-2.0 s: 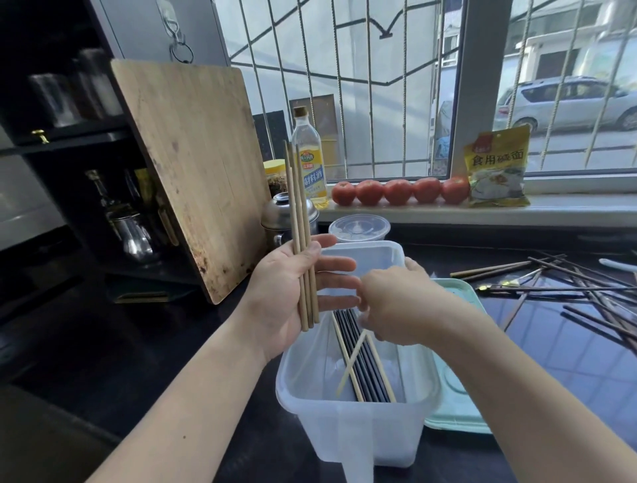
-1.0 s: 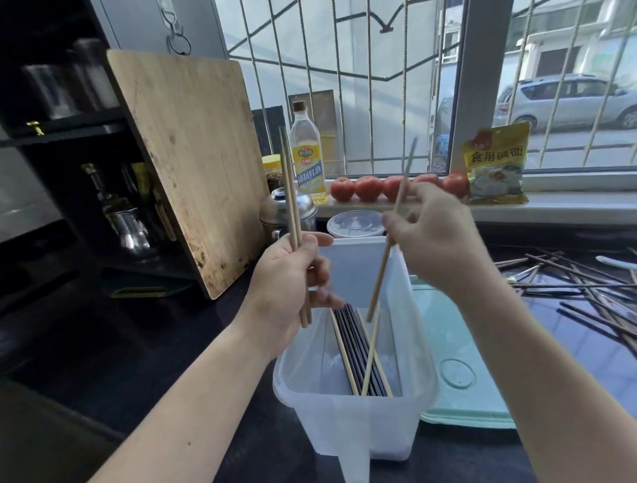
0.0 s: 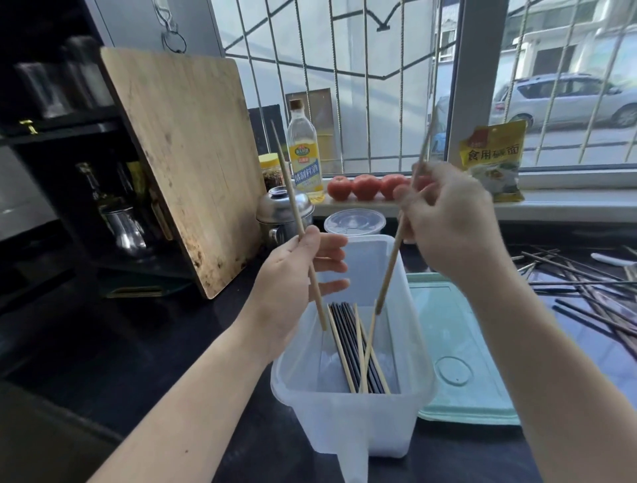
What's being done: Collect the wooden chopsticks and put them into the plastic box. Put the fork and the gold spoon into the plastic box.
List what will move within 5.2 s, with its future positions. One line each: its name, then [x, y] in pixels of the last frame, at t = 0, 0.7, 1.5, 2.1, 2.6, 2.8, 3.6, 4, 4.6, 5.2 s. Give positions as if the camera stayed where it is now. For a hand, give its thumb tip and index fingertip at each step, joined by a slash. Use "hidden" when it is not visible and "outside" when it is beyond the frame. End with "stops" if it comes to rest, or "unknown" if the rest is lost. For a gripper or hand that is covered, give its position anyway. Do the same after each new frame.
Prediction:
light wooden chopstick: [404, 219] [374, 355] [373, 354] [373, 350] [346, 352] [346, 352] hidden hidden hidden hidden
light wooden chopstick: [300, 225] [278, 226] [284, 225] [286, 221] [318, 226] [360, 233] hidden hidden hidden hidden
left hand: [311, 230]/[345, 248] [297, 228]/[308, 259] [302, 224]/[311, 255] [303, 225]/[314, 255] [334, 237]/[333, 267] [335, 226]/[336, 226] [521, 270]/[551, 282] outside outside outside
right hand: [399, 181]/[400, 177] [350, 319]/[362, 312] [358, 330]/[360, 324] [349, 325]/[349, 332] [311, 201]/[307, 228] [354, 171]/[352, 198] [553, 337]/[538, 347] outside outside outside

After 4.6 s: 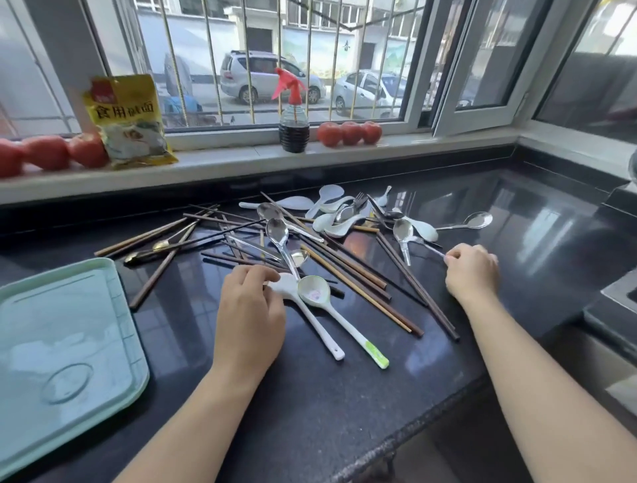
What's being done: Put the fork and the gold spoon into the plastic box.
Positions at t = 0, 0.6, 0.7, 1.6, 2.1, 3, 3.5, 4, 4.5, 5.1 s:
small metal fork with white handle: [436, 251] [235, 258] [241, 273] [231, 246] [231, 246] [226, 248] hidden hidden hidden hidden
small metal fork with white handle: [358, 205] [358, 205] [358, 205] [344, 214] [354, 220] [253, 249] outside outside outside outside
left hand: [265, 290]/[277, 282] [246, 263]/[271, 275] [237, 262]/[261, 278] [238, 260]/[251, 259] [240, 260]/[253, 261] [241, 260]/[258, 268] outside unknown
right hand: [455, 257]/[451, 261] [263, 267]/[263, 273] [259, 280]/[255, 284] [348, 211]/[350, 209] [356, 208]/[359, 204] [258, 201]/[251, 209] outside outside outside unknown

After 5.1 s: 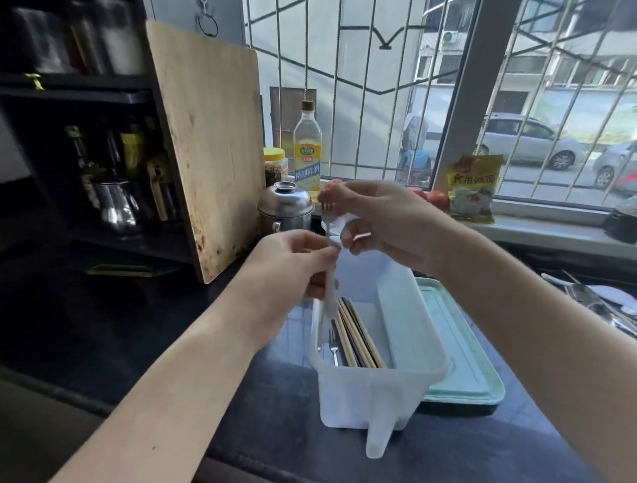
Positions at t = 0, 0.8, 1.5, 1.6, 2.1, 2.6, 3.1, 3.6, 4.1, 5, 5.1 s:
small metal fork with white handle: [329, 261] [333, 344] [335, 350] [335, 351] [337, 357] stops
gold flower-shaped spoon: [487, 284] [487, 284] [487, 284] [487, 284] [487, 284] [478, 268] [489, 284] [470, 287] [476, 288] [465, 132] [332, 148]
small gold spoon: [474, 291] [474, 291] [474, 291] [474, 291] [474, 291] [474, 291] [474, 291] [477, 291] [495, 290] [403, 267] [383, 262]
left hand: [333, 249]/[337, 253] [303, 276]/[317, 267] [549, 318]/[597, 308] [562, 378]/[591, 379] [506, 346]/[502, 348] [500, 346]/[503, 346] [485, 304]/[506, 318] [471, 308]/[492, 316] [475, 308]/[497, 316] [459, 174]/[491, 181] [334, 177]/[356, 186]
right hand: [328, 193]/[322, 210] [338, 313]/[331, 309] [528, 299]/[530, 298] [610, 354]/[595, 353] [555, 305]/[534, 307] [494, 271]/[486, 271] [514, 271]/[498, 272] [511, 300]/[507, 299] [534, 305]/[516, 299] [456, 218]/[453, 228] [409, 249]/[401, 259]

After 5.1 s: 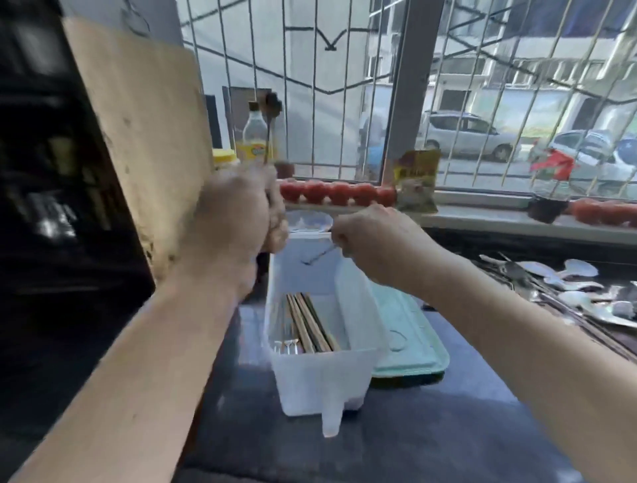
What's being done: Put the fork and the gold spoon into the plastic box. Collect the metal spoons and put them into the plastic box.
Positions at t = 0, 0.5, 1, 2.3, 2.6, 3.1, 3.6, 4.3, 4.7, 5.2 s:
gold flower-shaped spoon: [268, 147] [275, 229] [329, 235] [257, 222] [256, 222] [319, 223] [332, 320] hidden hidden hidden
small gold spoon: [324, 253] [321, 314] [321, 314] [338, 323] [335, 327] [335, 327] [335, 327] hidden hidden hidden
left hand: [273, 175]/[295, 183] [276, 230]/[294, 238] [324, 236]/[329, 253] [259, 233]/[278, 245] [258, 235]/[277, 247] [301, 233]/[302, 230] [271, 270]/[279, 272] [545, 353]/[551, 332] [538, 343]/[542, 331] [521, 325]/[529, 312]
right hand: [354, 240]/[347, 250] [332, 289]/[337, 283] [341, 185]/[332, 188] [327, 304]/[327, 308] [326, 276]/[323, 277] [323, 190]/[315, 190] [327, 288]/[321, 290] outside/[614, 349] outside outside

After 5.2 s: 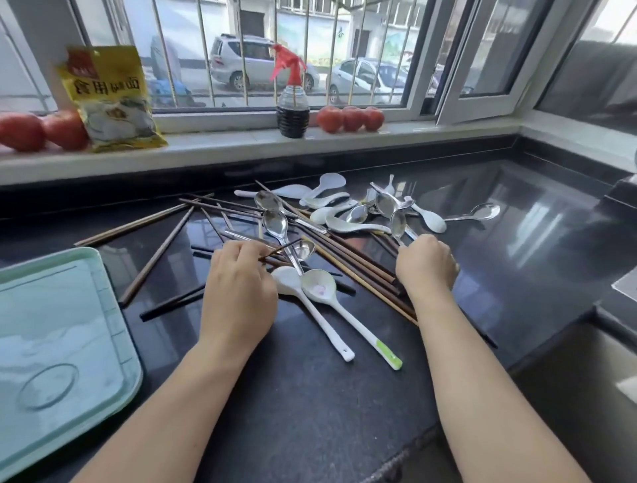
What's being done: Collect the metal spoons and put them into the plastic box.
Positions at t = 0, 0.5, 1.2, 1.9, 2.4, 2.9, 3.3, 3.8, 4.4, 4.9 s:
metal spoon: [400, 237] [294, 217] [220, 269] [247, 285] [268, 279] [247, 293] [248, 293] [247, 294] [238, 299] [236, 301]
metal spoon: [286, 245] [286, 245] [286, 245] [272, 285] [286, 279] [264, 292] [260, 293] [260, 295] [261, 304] [278, 302]
metal spoon: [396, 212] [396, 212] [396, 212] [396, 212] [396, 212] [396, 212] [395, 217] [400, 221] [268, 193] [265, 199]
left hand: [255, 272]/[263, 252] [256, 236]/[271, 237] [216, 244]/[227, 245] [261, 248]/[285, 249] [267, 238]/[295, 242] [262, 249]/[279, 251] [262, 251]/[275, 248] [258, 250]/[276, 250] [260, 238]/[264, 241] [275, 238]/[275, 249]
right hand: [408, 245]/[419, 247] [320, 229]/[316, 252] [318, 244]/[318, 255] [267, 213]/[258, 219] [262, 212]/[257, 222] [266, 207]/[267, 240] [413, 216]/[418, 212] [415, 235]/[427, 224] [258, 219]/[269, 234] [262, 238]/[279, 244]

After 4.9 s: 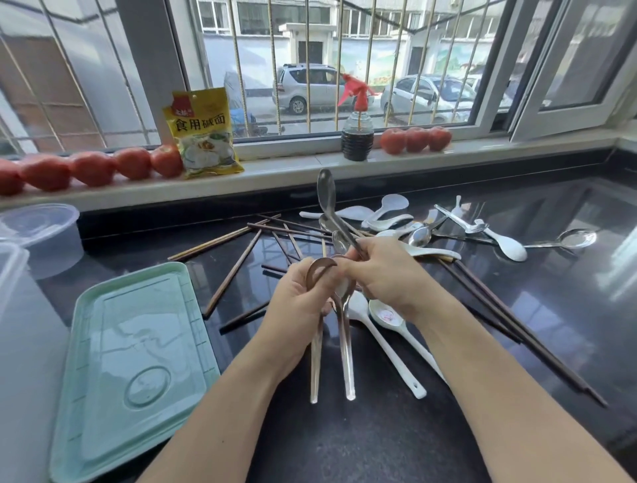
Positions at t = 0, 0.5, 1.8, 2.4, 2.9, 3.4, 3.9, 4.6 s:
metal spoon: [317, 329] [288, 297] [295, 300] [294, 307] [310, 325] [315, 317] [307, 316] [296, 308]
metal spoon: [343, 327] [294, 300] [301, 304] [299, 311] [314, 327] [320, 320] [311, 319] [302, 313]
metal spoon: [341, 227] [313, 262] [307, 277] [299, 290] [321, 298] [316, 317] [312, 298] [298, 275]
metal spoon: [363, 266] [363, 266] [363, 266] [358, 262] [349, 272] [321, 304] [318, 293] [304, 282]
left hand: [347, 264]/[345, 274] [274, 249]/[281, 239] [268, 256]/[287, 254] [268, 256]/[285, 265] [304, 253]/[319, 272] [303, 257]/[322, 258] [293, 249]/[310, 261] [255, 258]/[274, 265]
right hand: [331, 263]/[347, 269] [328, 267]/[313, 263] [319, 287]/[298, 268] [342, 245]/[351, 248] [335, 228]/[341, 231] [320, 256]/[310, 253] [318, 262]/[316, 264] [332, 302]/[325, 313]

